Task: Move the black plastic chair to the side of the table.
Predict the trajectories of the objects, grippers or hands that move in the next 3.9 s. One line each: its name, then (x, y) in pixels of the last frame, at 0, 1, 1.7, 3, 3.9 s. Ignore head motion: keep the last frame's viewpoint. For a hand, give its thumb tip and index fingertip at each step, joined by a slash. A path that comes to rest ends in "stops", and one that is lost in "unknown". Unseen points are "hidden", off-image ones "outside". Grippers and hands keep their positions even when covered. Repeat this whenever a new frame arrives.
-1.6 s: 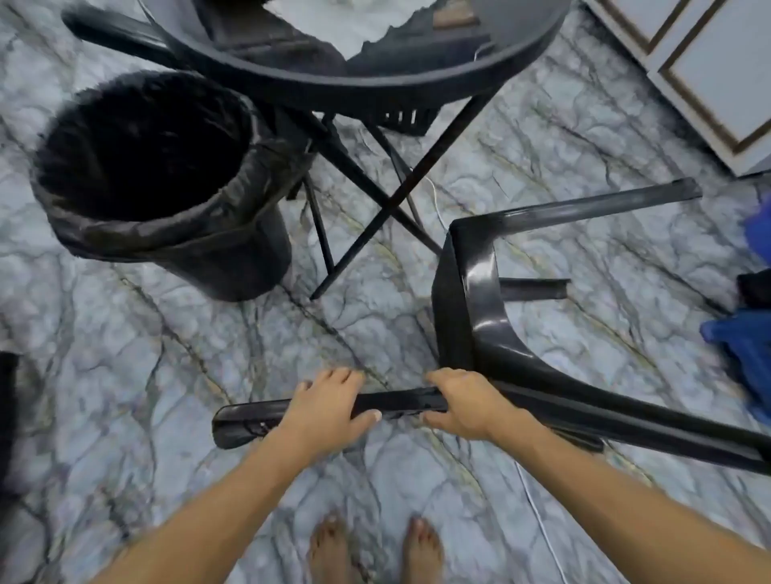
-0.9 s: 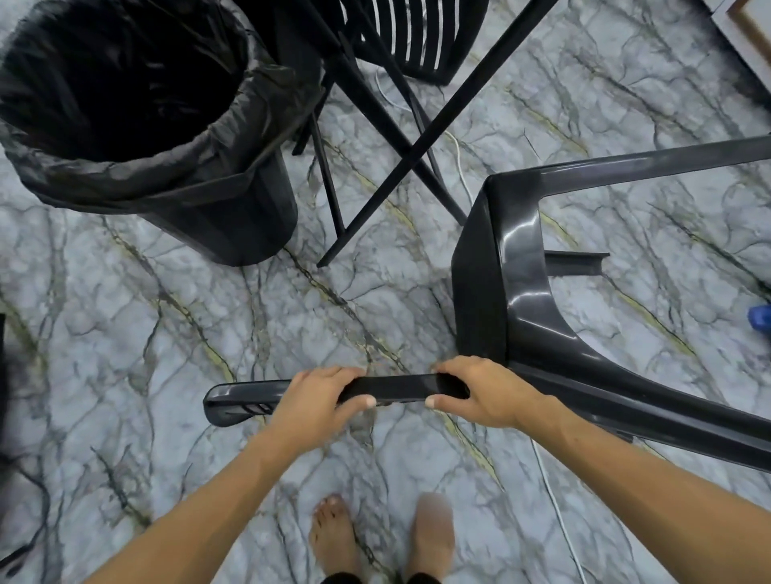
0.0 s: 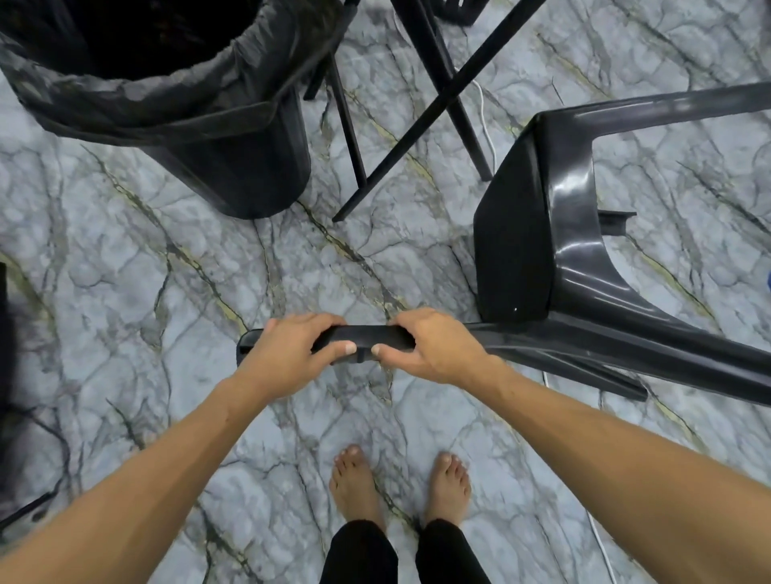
black plastic chair: (530, 295) (652, 198) hidden hidden hidden
left hand: (354, 341)/(347, 326) (410, 214)/(375, 217) unknown
right hand: (377, 348)/(405, 343) (449, 246)/(463, 250) unknown

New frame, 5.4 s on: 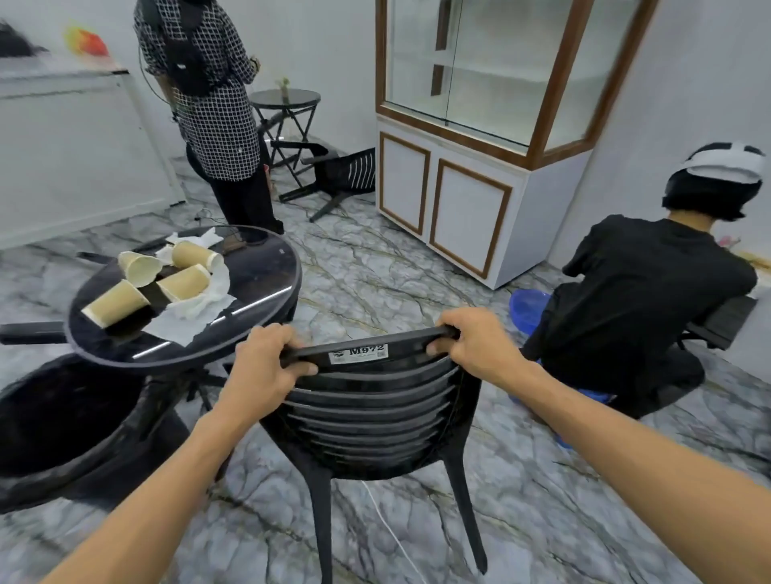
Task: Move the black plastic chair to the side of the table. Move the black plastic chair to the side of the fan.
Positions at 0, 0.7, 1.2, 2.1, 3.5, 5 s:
black plastic chair: (371, 427) (222, 465) (256, 463) (286, 498) (308, 431) hidden
left hand: (316, 372)/(301, 359) (149, 443)/(112, 437) (212, 445)/(185, 441) (245, 499)/(211, 515) (353, 313)/(321, 301) (367, 161)/(350, 164)
right hand: (428, 346)/(445, 342) (280, 365)/(297, 353) (320, 373)/(331, 368) (351, 427)/(357, 420) (398, 299)/(397, 277) (379, 154)/(377, 151)

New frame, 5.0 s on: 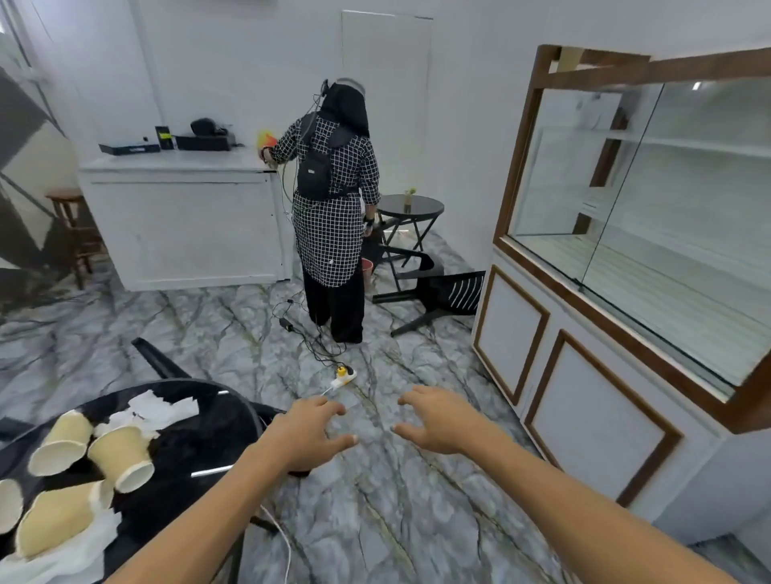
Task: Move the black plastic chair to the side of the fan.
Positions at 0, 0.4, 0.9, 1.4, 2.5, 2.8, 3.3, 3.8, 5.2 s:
black plastic chair: (181, 376) (181, 376) (181, 376) (181, 376) (181, 376) (181, 376) (181, 376) (181, 376) (188, 395)
left hand: (361, 435)/(345, 412) (333, 354)/(322, 343) (322, 296)/(307, 292) (310, 273)/(291, 275) (250, 244)/(230, 251) (239, 245)/(217, 261) (199, 259)/(177, 272) (177, 277)/(157, 290) (234, 387)/(228, 402)
right hand: (392, 423)/(401, 397) (358, 339)/(364, 328) (340, 286)/(340, 281) (321, 262)/(317, 259) (254, 236)/(245, 236) (235, 242)/(224, 244) (190, 249)/(177, 252) (164, 267)/(148, 273) (223, 385)/(215, 397)

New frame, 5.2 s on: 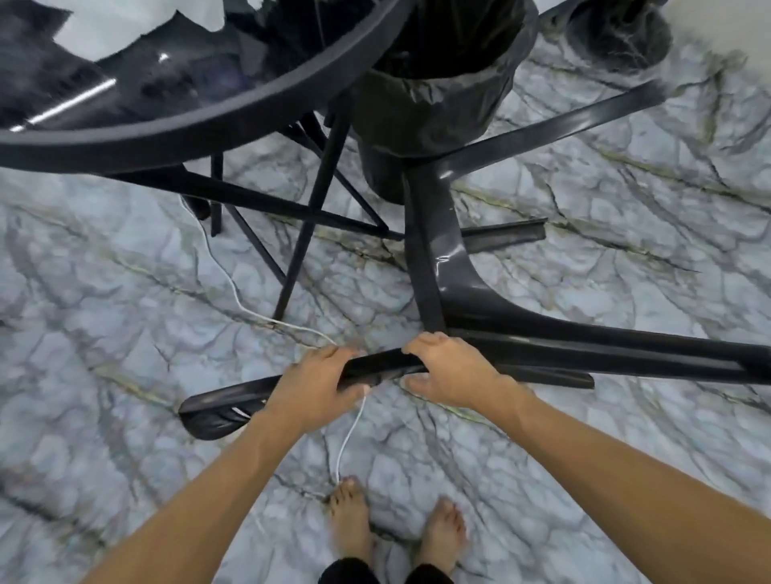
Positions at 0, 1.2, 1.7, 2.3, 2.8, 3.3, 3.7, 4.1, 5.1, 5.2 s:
black plastic chair: (446, 307) (437, 318) (444, 321) (455, 314) (515, 266) (658, 179) outside outside outside outside
left hand: (368, 383)/(360, 351) (255, 411)/(256, 385) (266, 419)/(265, 395) (284, 419)/(285, 398) (330, 334)/(324, 312) (707, 78)/(651, 90) unknown
right hand: (404, 377)/(404, 348) (305, 384)/(299, 375) (350, 388)/(351, 382) (333, 392)/(333, 380) (400, 331)/(382, 319) (662, 233)/(671, 207) outside outside unknown

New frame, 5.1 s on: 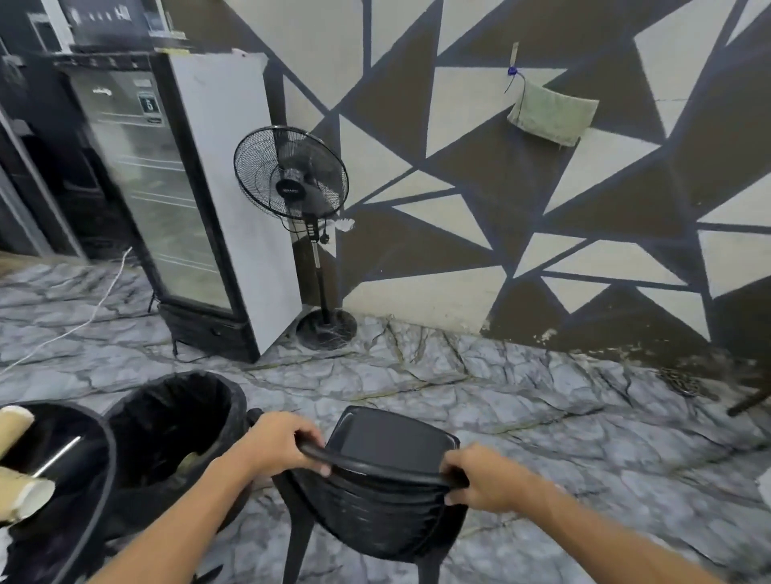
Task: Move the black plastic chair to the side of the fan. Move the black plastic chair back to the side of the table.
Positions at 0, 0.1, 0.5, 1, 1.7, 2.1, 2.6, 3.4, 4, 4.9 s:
black plastic chair: (383, 482) (378, 500) (348, 525) (336, 530) (315, 527) (251, 562) (234, 564) outside outside outside
left hand: (335, 476)/(323, 456) (316, 503)/(311, 479) (273, 513)/(274, 496) (278, 506)/(273, 494) (252, 517)/(247, 499) (191, 505)/(173, 496) (138, 580)/(104, 565) outside outside outside
right hand: (449, 503)/(455, 483) (444, 524)/(448, 501) (401, 552)/(406, 538) (399, 551)/(410, 542) (398, 537)/(399, 526) (349, 478)/(359, 472) (299, 448)/(315, 433) (182, 472)/(177, 465) (186, 472)/(179, 467) (175, 499)/(172, 484)

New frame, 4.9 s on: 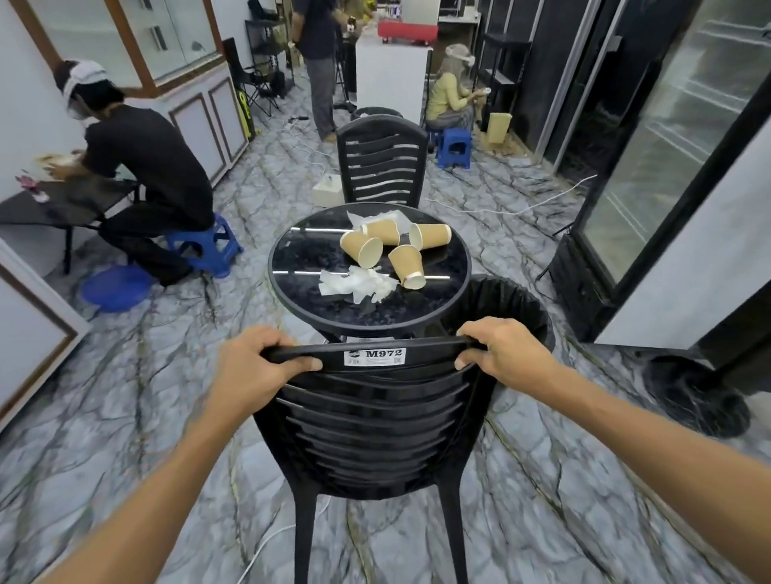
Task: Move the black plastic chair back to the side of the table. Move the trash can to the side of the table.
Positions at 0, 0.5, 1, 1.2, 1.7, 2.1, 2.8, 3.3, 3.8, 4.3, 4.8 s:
black plastic chair: (376, 434) (385, 437) (386, 508) (381, 555) outside outside (371, 442) stops
left hand: (321, 359)/(299, 356) (332, 371)/(311, 365) (329, 470)/(302, 461) (324, 535)/(301, 521) outside outside (495, 560)/(436, 442) (645, 444)/(571, 384) (625, 350)/(577, 317) (617, 282)/(565, 268) (598, 252)/(548, 248)
right hand: (456, 359)/(463, 349) (469, 379)/(476, 362) (482, 465)/(492, 444) (490, 518)/(503, 503) outside/(484, 556) outside (580, 531)/(579, 453) (694, 436)/(673, 385) (669, 340)/(651, 309) (633, 281)/(617, 263) (613, 246)/(592, 234)

